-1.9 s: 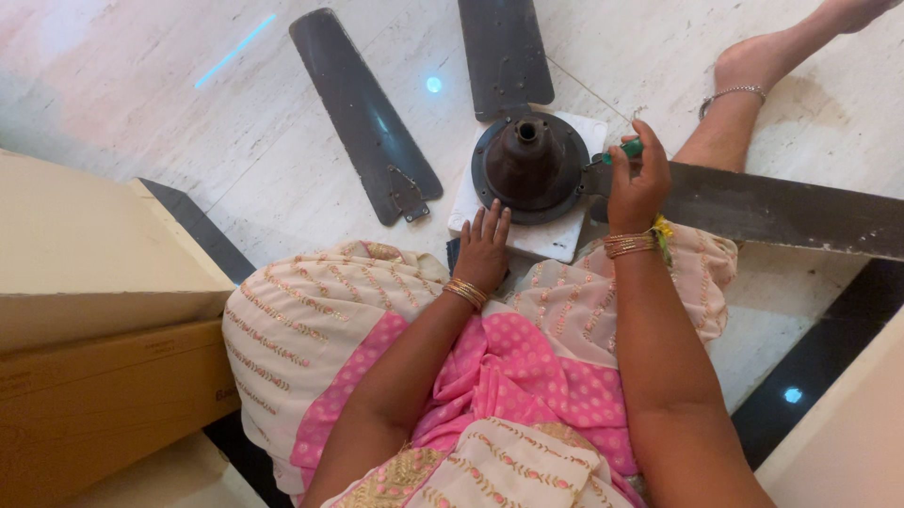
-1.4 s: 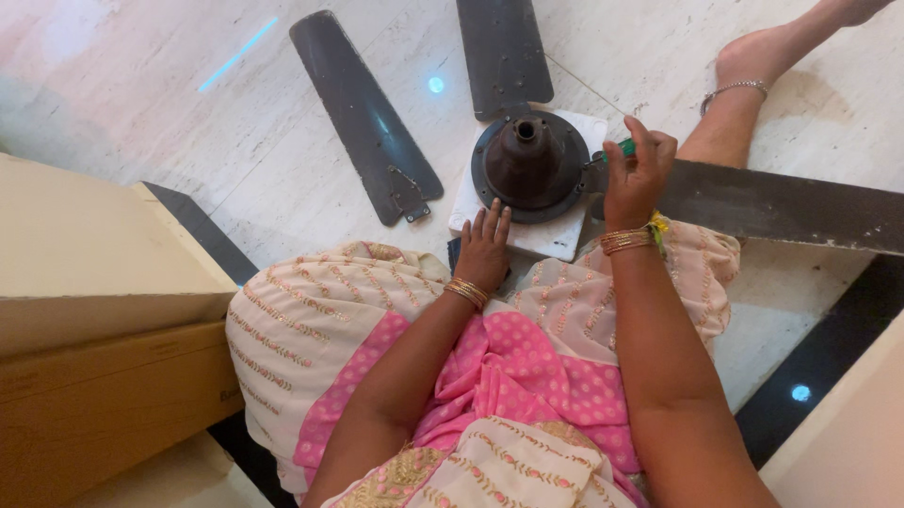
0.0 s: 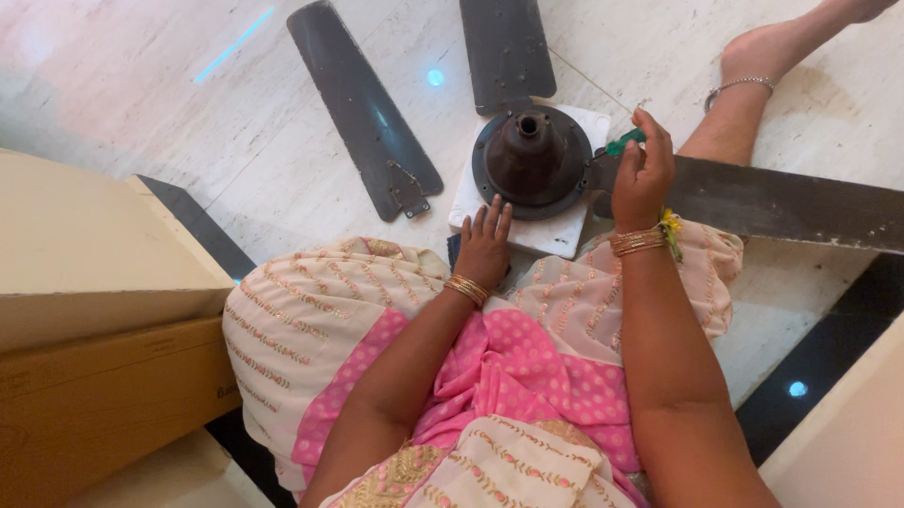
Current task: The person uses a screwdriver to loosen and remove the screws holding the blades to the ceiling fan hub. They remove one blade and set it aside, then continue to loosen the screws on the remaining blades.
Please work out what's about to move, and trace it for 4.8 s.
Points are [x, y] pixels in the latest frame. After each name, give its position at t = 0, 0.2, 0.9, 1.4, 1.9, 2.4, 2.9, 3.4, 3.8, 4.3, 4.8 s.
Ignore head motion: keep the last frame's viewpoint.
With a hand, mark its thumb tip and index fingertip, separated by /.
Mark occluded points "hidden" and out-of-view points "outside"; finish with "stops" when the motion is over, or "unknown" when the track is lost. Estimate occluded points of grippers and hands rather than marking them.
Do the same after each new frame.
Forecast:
green-handled screwdriver: [617, 147] [614, 146] [612, 148] [616, 147] [615, 147] [615, 152] [629, 149] [628, 151] [603, 161] stops
right hand: [633, 141]/[638, 111] [624, 139]/[634, 112] [630, 146]/[632, 118] [634, 144]/[635, 120] [610, 143]/[627, 128] [625, 154]/[628, 134] [649, 154]/[655, 135] [603, 148]/[626, 136] [585, 161]/[596, 154] stops

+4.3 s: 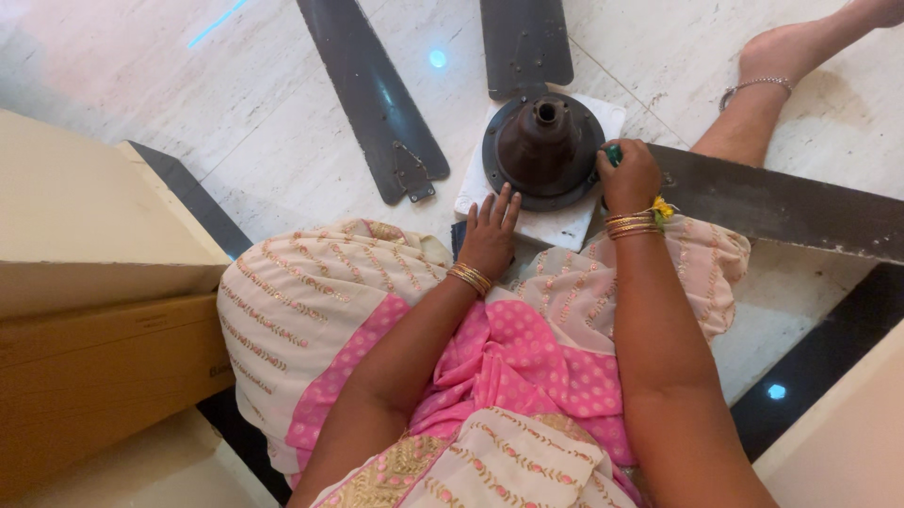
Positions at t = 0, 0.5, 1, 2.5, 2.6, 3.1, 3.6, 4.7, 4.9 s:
green-handled screwdriver: [612, 157] [612, 155] [614, 157] [507, 250] [516, 242] [696, 247] [750, 235] [750, 245] [747, 243]
dark brown fan blade: [781, 206] [781, 206] [781, 206] [781, 206] [781, 206] [781, 206] [786, 203] [792, 197] [808, 174]
left hand: [505, 242]/[517, 193] [506, 238]/[517, 194] [504, 240]/[516, 195] [499, 312]/[490, 314] [499, 314]/[489, 314] [505, 308]/[494, 307] [508, 306]/[497, 306] [507, 302]/[497, 302] [503, 294]/[496, 294]
right hand: [598, 153]/[608, 149] [599, 154]/[612, 152] [595, 159]/[607, 155] [510, 258]/[503, 245] [511, 244]/[511, 235] [731, 222]/[746, 214] [797, 215]/[782, 213] [789, 207]/[789, 213] [811, 207]/[802, 213]

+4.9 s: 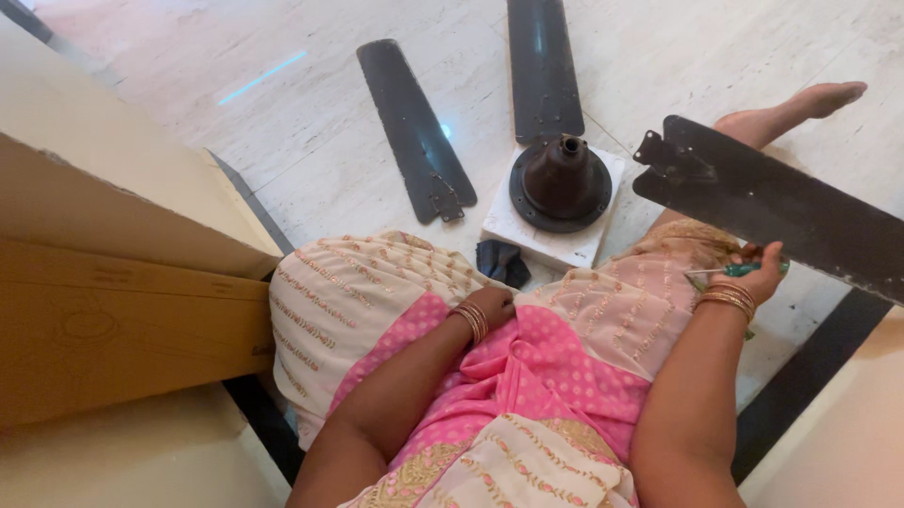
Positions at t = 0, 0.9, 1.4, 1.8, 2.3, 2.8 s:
green-handled screwdriver: [734, 270] [639, 255] [625, 257] [628, 254] [621, 248] [620, 247]
dark brown fan blade: [784, 207] [610, 195] [559, 180] [442, 141] [413, 155] [390, 130]
left hand: [515, 306]/[507, 307] [517, 274]/[527, 270] [509, 269]/[518, 263] [461, 224]/[464, 217] [448, 221]/[439, 204] [414, 200]/[401, 203]
right hand: [787, 239]/[779, 245] [637, 222]/[649, 214] [647, 210]/[634, 210] [644, 216]/[634, 215] [625, 234]/[629, 222] [619, 229]/[618, 228]

